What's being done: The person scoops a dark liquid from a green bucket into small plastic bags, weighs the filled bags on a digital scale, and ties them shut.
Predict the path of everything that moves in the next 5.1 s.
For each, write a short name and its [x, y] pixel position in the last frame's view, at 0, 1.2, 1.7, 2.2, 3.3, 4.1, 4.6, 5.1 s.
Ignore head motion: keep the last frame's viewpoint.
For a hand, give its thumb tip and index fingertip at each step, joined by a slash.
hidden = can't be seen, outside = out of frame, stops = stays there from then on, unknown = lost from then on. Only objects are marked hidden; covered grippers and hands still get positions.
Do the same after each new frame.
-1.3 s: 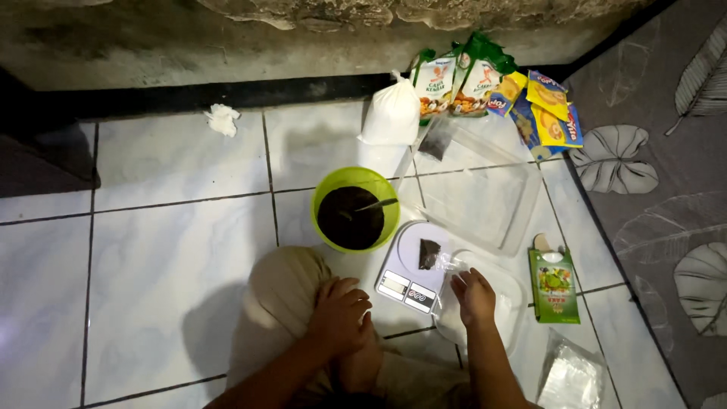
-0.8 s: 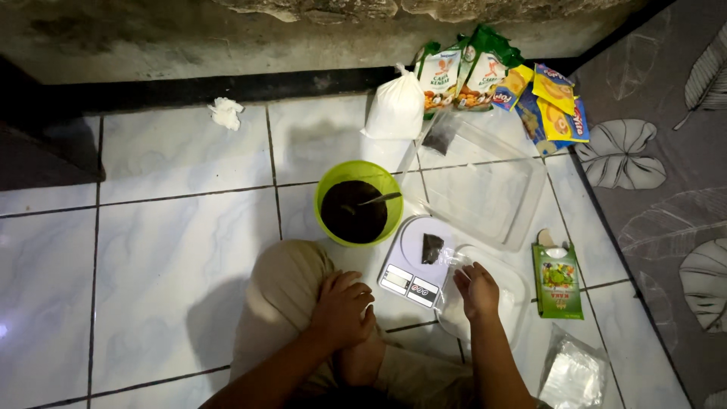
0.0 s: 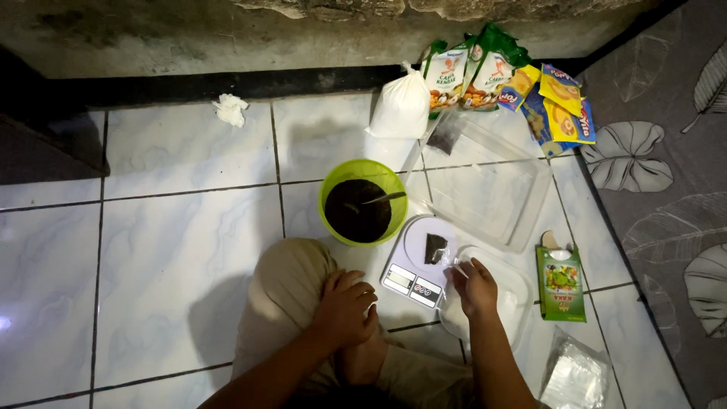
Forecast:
small clear plastic bag of dark liquid: [440, 251] [436, 240] [436, 240] [431, 241] [348, 224] [324, 237] [321, 236] [315, 230]
right hand: [462, 264]/[470, 259] [476, 300]/[481, 296] [459, 258]/[472, 251] [456, 247]/[457, 246] [370, 239]/[367, 216] [380, 204]/[376, 204] [390, 207]/[393, 213] [383, 213]/[385, 211]

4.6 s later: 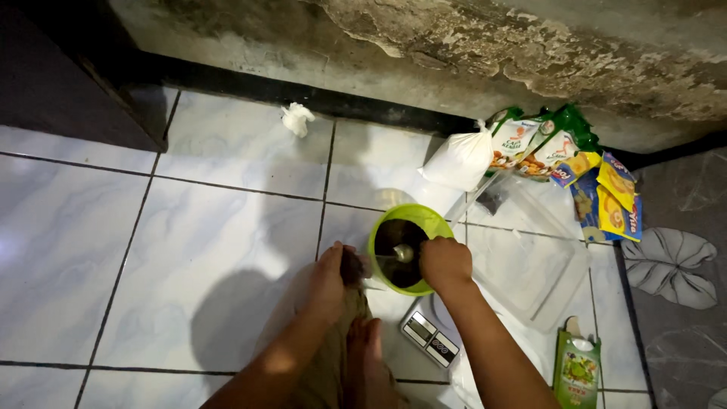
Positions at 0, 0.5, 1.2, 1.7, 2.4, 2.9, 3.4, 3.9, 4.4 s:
small clear plastic bag of dark liquid: [357, 266] [357, 260] [387, 249] [364, 254] [479, 323] [456, 299] stops
metal spoon: [411, 253] [418, 257] [427, 252] [412, 252] stops
left hand: [338, 244]/[353, 252] [339, 233]/[355, 245] [358, 224]/[359, 230] [343, 228]/[353, 233] [430, 324]/[432, 312] [394, 364]/[393, 352] stops
right hand: [432, 255]/[433, 261] [430, 262]/[431, 259] [460, 264]/[459, 269] [432, 255]/[427, 259] [512, 329]/[504, 322] [482, 306]/[479, 302] [495, 323]/[497, 321] stops

